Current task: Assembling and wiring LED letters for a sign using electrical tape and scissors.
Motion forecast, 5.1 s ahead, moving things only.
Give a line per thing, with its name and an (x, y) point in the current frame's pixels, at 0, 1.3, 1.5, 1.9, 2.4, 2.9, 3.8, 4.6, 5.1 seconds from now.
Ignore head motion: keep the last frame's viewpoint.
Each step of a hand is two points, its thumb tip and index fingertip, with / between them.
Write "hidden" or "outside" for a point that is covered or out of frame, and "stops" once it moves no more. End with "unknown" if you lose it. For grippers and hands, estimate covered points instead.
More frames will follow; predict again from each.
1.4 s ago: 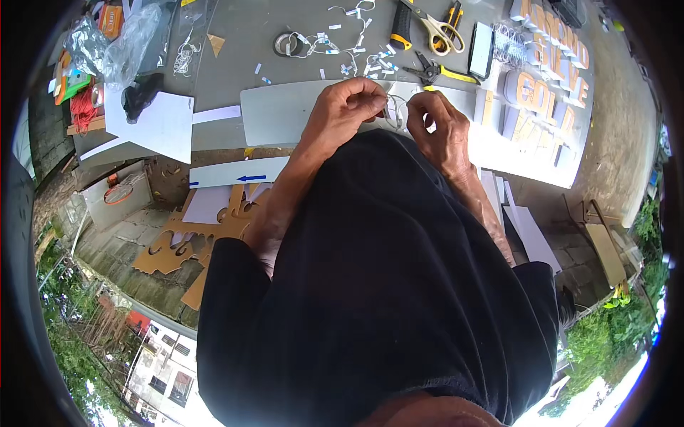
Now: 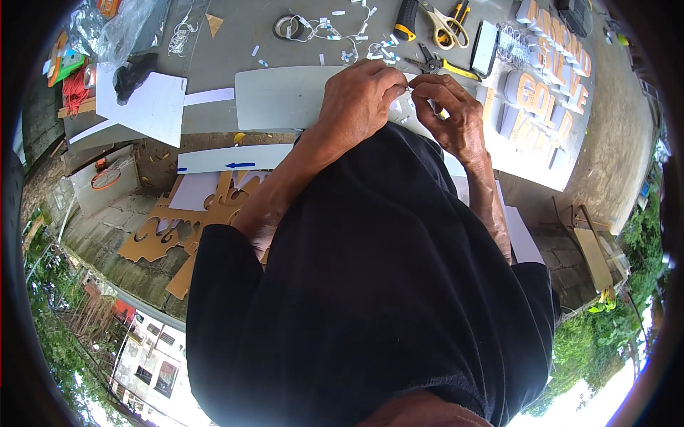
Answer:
short white wire with LED modules: (404, 96) (411, 105) (411, 106) (412, 107) (410, 110) (411, 112) (411, 114) (405, 110) (405, 114)
left hand: (401, 87)/(400, 84) (409, 98)/(409, 91) (410, 98)/(410, 90) (410, 100)/(410, 92) (410, 106)/(410, 98) (406, 110)/(408, 105) (407, 112)/(406, 106) (396, 102)/(399, 97) (399, 109)/(399, 105)
right hand: (416, 102)/(417, 93) (425, 97)/(423, 92) (424, 102)/(421, 93) (421, 101)/(418, 96) (420, 104)/(419, 96) (422, 108)/(420, 103) (422, 112)/(420, 107) (419, 110)/(417, 88) (416, 116)/(413, 103)

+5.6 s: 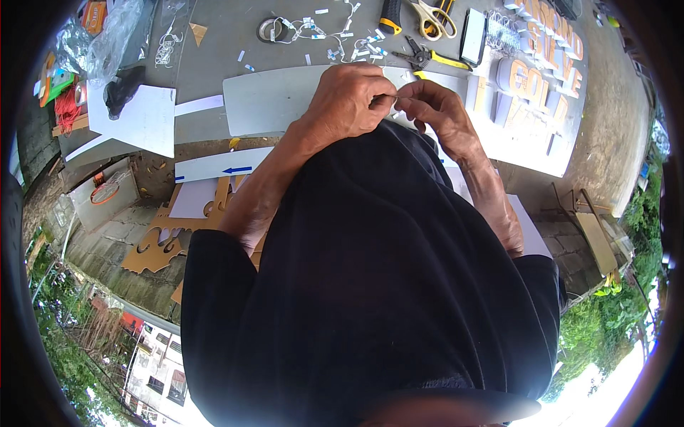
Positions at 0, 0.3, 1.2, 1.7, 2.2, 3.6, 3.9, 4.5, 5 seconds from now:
left hand: (387, 97)/(390, 94) (385, 102)/(387, 98) (386, 106)/(387, 102) (387, 107)/(390, 102) (388, 105)/(390, 102) (393, 111)/(393, 106) (391, 103)/(394, 99) (390, 110)/(390, 105) (393, 110)/(393, 106)

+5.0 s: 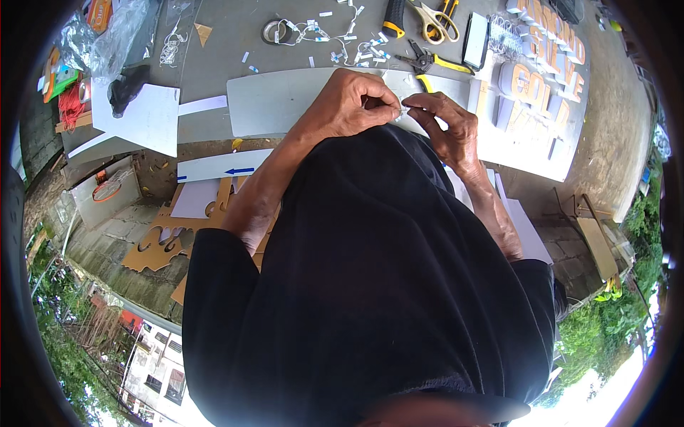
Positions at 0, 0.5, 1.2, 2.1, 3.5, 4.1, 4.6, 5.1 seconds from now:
short white wire with LED modules: (401, 114) (403, 115) (399, 116) (397, 118) (397, 116) (377, 120) (378, 116) (374, 122)

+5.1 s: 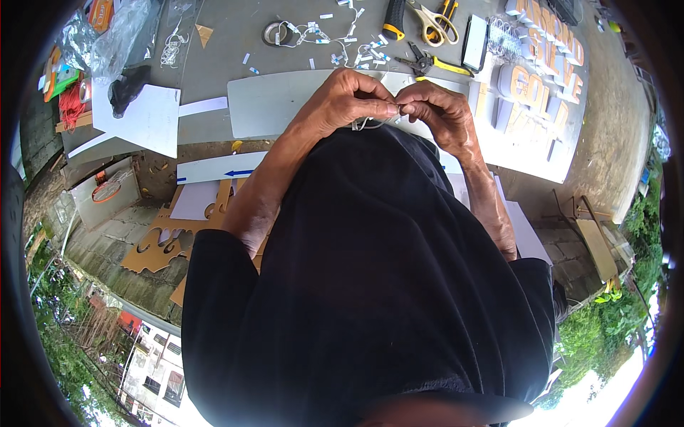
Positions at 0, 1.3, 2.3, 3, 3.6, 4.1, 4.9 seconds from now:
short white wire with LED modules: (374, 123) (377, 118) (378, 114) (367, 103) (366, 107) (363, 108) (355, 96)
left hand: (393, 111)/(394, 109) (391, 99)/(395, 98) (388, 88)/(394, 87) (374, 83)/(381, 78) (374, 79)/(374, 74) (371, 83)/(370, 78) (344, 67)/(339, 59)
right hand: (405, 107)/(398, 101) (404, 109)/(403, 97) (399, 98)/(403, 84) (380, 91)/(390, 77) (387, 85)/(386, 72) (380, 86)/(379, 76) (375, 88)/(373, 80)

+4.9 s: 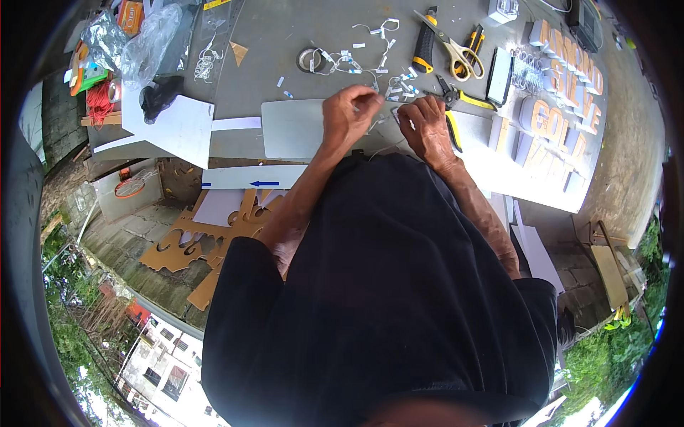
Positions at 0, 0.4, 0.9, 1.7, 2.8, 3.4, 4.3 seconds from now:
short white wire with LED modules: (383, 121) (368, 126) stops
black electrical tape roll: (311, 60) (311, 60) (298, 59) (279, 149) (353, 154) (377, 157) (464, 74)
left hand: (375, 97)/(370, 89) (312, 77)/(301, 46) (312, 71)/(296, 43) (299, 170)/(314, 112) (370, 160)/(364, 129) (387, 173)/(397, 140) outside
right hand: (403, 119)/(402, 111) (401, 123)/(400, 114) (407, 121)/(408, 113) (321, 120)/(327, 110) (380, 142)/(383, 138) (410, 108)/(411, 108) (458, 92)/(462, 92)

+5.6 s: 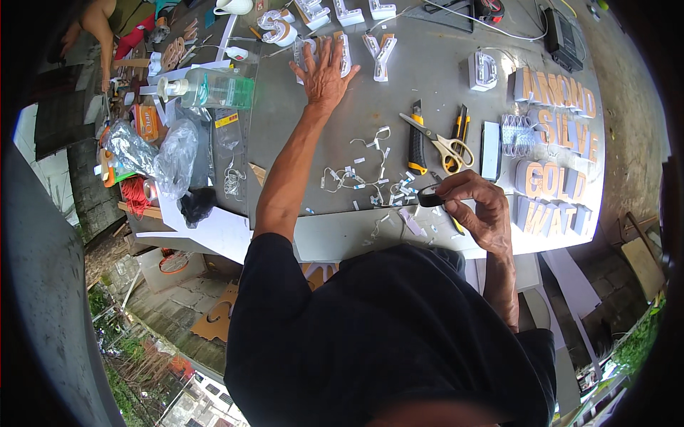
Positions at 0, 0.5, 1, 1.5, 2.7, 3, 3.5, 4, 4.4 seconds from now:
black electrical tape roll: (431, 196) (435, 199) (436, 199) (437, 195) (433, 181) (431, 184) (436, 181) (448, 192) (435, 229)
white LED letter S: (276, 29) (276, 29) (276, 29) (276, 29) (281, 13) (285, 18) (285, 18) (285, 18) hidden
left hand: (359, 69)/(342, 40) (383, 83)/(365, 42) (393, 66)/(391, 48) (315, 28)/(299, 15) (305, 20)/(295, 4) (321, 20)/(328, 4) (344, 25)/(342, 21) (457, 201)/(451, 149) (440, 227)/(442, 183)
right hand: (445, 207)/(447, 203) (446, 211)/(449, 207) (448, 211)/(450, 207) (449, 212)/(452, 206) (444, 204)/(449, 197) (442, 206)/(448, 200) (452, 194)/(456, 192) (463, 185)/(463, 183) (459, 213)/(461, 208)

